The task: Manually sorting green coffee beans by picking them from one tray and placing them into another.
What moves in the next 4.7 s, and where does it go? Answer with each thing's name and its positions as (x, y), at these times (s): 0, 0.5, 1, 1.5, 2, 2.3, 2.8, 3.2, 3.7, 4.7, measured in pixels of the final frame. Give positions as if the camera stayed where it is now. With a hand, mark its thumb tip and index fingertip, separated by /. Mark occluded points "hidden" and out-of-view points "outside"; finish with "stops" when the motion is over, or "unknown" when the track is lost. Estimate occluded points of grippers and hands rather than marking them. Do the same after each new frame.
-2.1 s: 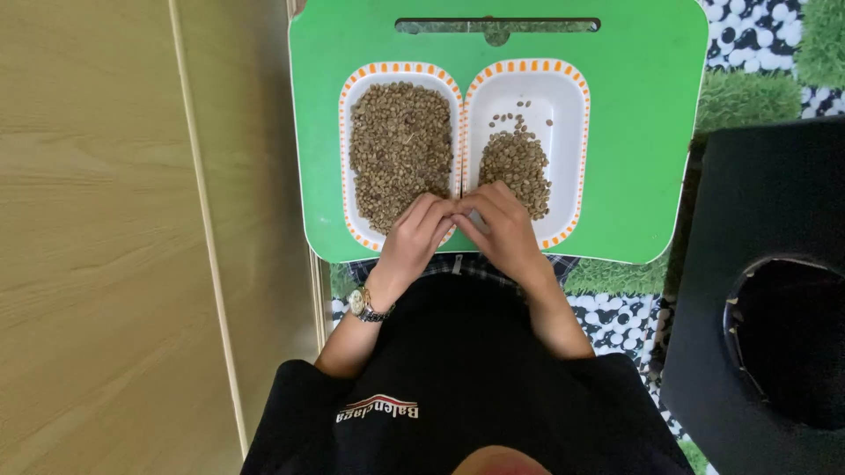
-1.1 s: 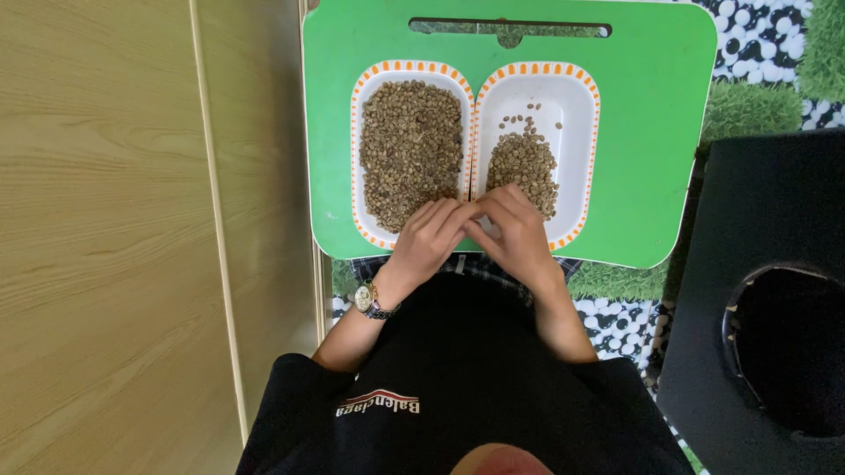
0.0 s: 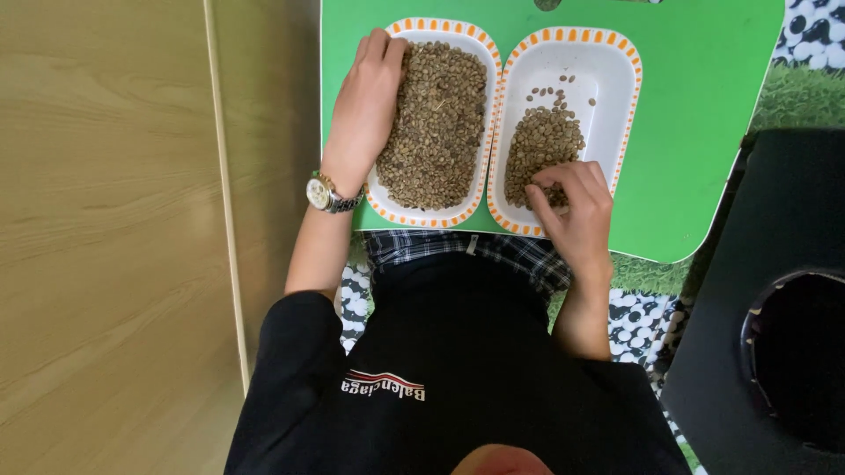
green coffee bean: hidden hidden hidden hidden (453, 71) (469, 107) (512, 188) (519, 187) (555, 186) hidden
left hand: (401, 68)/(403, 53) (418, 80)/(429, 58) (449, 79)/(448, 71) (450, 84)/(451, 74) (447, 80)/(450, 67) (465, 115)/(466, 106) (499, 193)/(500, 180) (509, 191)/(511, 182) (496, 191)/(503, 185) (490, 189)/(491, 194)
right hand: (532, 188)/(538, 178) (532, 193)/(541, 184) (557, 189)/(566, 188) (556, 199)/(565, 196) (554, 198)/(566, 194) (557, 192)/(563, 191) (520, 199)/(531, 190) (531, 192)/(528, 189) (553, 184)/(562, 180) (495, 187)/(494, 183)

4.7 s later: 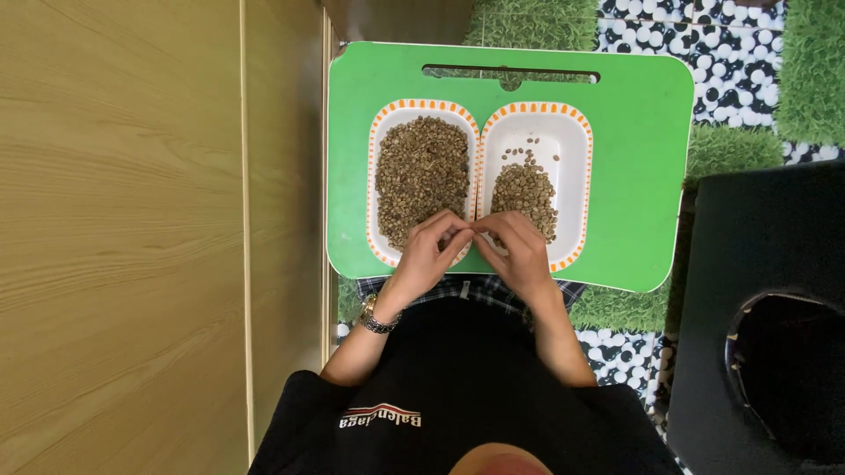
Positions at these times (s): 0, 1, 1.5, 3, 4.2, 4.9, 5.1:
green coffee bean: (471, 230) (519, 225) hidden hidden hidden hidden hidden
left hand: (470, 230)/(471, 235) (492, 225)/(488, 228) (495, 222)/(492, 228) (409, 166)/(409, 164) (492, 224)/(493, 224) stops
right hand: (474, 228)/(472, 224) (521, 222)/(527, 222) (495, 226)/(500, 227) (501, 226)/(503, 216) (497, 223)/(501, 221) stops

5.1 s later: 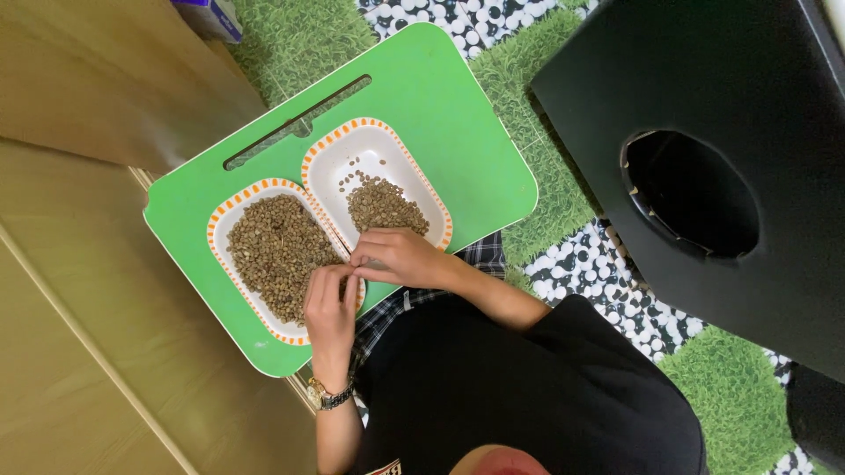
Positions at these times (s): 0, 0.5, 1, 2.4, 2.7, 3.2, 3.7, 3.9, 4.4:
green coffee bean: (354, 270) (359, 264) (381, 233) hidden hidden hidden hidden hidden hidden
left hand: (356, 271)/(355, 274) (359, 269)/(357, 268) (360, 270)/(358, 274) (224, 298)/(211, 285) (223, 300)/(212, 287) (222, 296)/(213, 281) (222, 292)/(214, 281) (223, 291)/(216, 281) (226, 290)/(221, 285)
right hand: (354, 270)/(361, 264) (363, 263)/(369, 260) (383, 233)/(384, 230) (359, 267)/(358, 263) stops

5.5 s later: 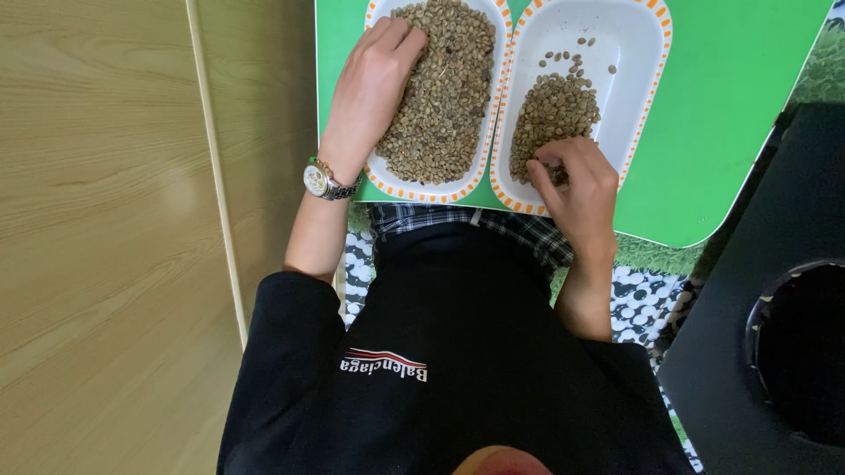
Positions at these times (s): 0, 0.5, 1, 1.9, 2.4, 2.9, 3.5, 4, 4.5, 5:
green coffee bean: (424, 42) (513, 151) (535, 149) (575, 160) (569, 158) (586, 154) hidden hidden hidden hidden
left hand: (417, 57)/(419, 43) (513, 148)/(514, 146) (538, 153)/(545, 154) (566, 157)/(561, 156) (561, 153)/(558, 151) (556, 155)/(554, 155) (557, 155)/(561, 156) (545, 164)/(568, 153) (453, 97)/(456, 91) (438, 60)/(448, 37)
right hand: (533, 165)/(542, 157) (510, 155)/(517, 152) (538, 150)/(538, 147) (583, 163)/(591, 160) (577, 158)/(582, 161) (586, 154)/(596, 157) (564, 158)/(571, 158) (558, 154)/(557, 149) (566, 155)/(576, 148) (550, 158)/(557, 152)

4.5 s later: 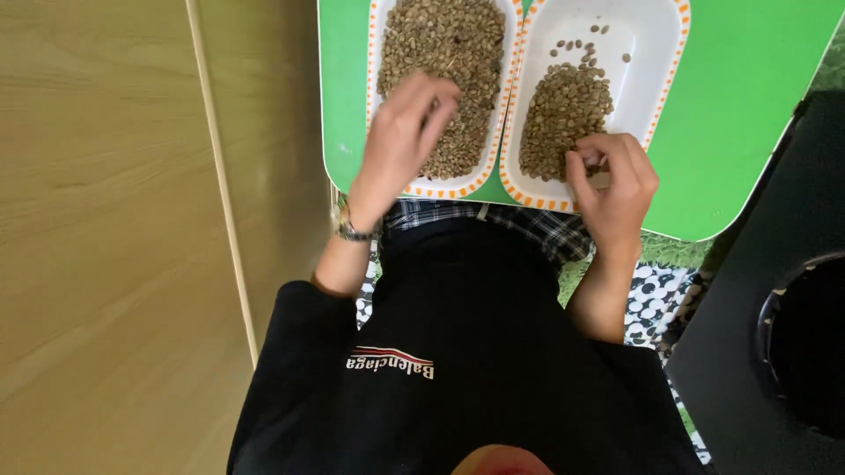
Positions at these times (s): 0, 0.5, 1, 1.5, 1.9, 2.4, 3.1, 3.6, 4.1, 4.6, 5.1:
green coffee bean: hidden hidden hidden hidden (471, 52) (540, 158) (548, 159) (586, 152) hidden hidden hidden
green coffee bean: hidden hidden hidden hidden hidden hidden hidden (554, 162) (554, 162) (568, 158) (599, 147)
left hand: (456, 102)/(458, 96) (439, 66)/(448, 44) (444, 68)/(447, 47) (473, 59)/(477, 52) (463, 62)/(470, 56) (539, 161)/(542, 161) (543, 167)/(547, 165) (548, 166)/(557, 160) (541, 168)/(557, 147) (545, 175)/(560, 157) (516, 165)/(522, 151)
right hand: (574, 153)/(584, 146) (558, 157)/(565, 151) (558, 162)/(562, 154) (579, 151)/(585, 147) (585, 150)/(586, 145) (542, 161)/(551, 159) (553, 158)/(558, 163) (591, 149)/(593, 153) (558, 164)/(559, 168) (572, 157)/(574, 158) (604, 142)/(604, 147)

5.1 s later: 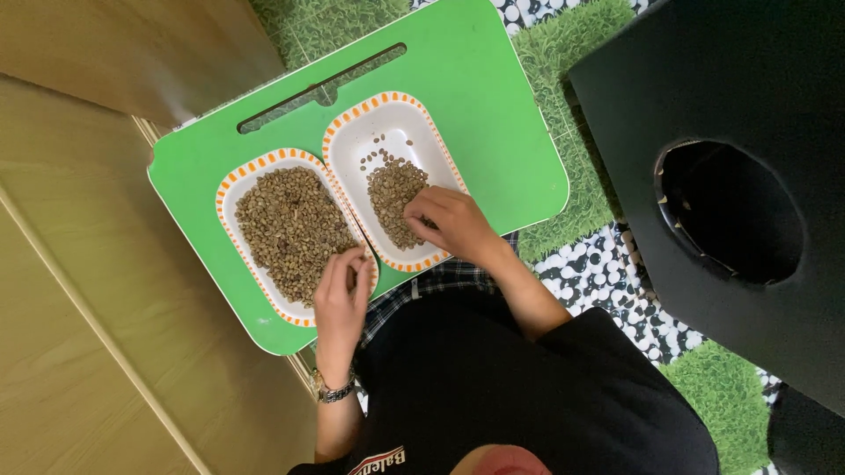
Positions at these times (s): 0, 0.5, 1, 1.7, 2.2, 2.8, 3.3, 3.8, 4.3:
green coffee bean: hidden hidden hidden hidden hidden (316, 242) (325, 239) (320, 241) (363, 222)
left hand: (366, 262)/(363, 251) (318, 285)/(318, 281) (312, 280)/(293, 266) (300, 269)/(289, 252) (304, 266)/(293, 251) (323, 244)/(319, 244) stops
right hand: (409, 213)/(409, 216) (378, 262)/(373, 239) (336, 264)/(313, 235) (320, 254)/(297, 236) (320, 252)/(304, 240) (322, 228)/(332, 227) (341, 233)/(329, 224) (332, 250)/(331, 238) (364, 226)/(365, 222)

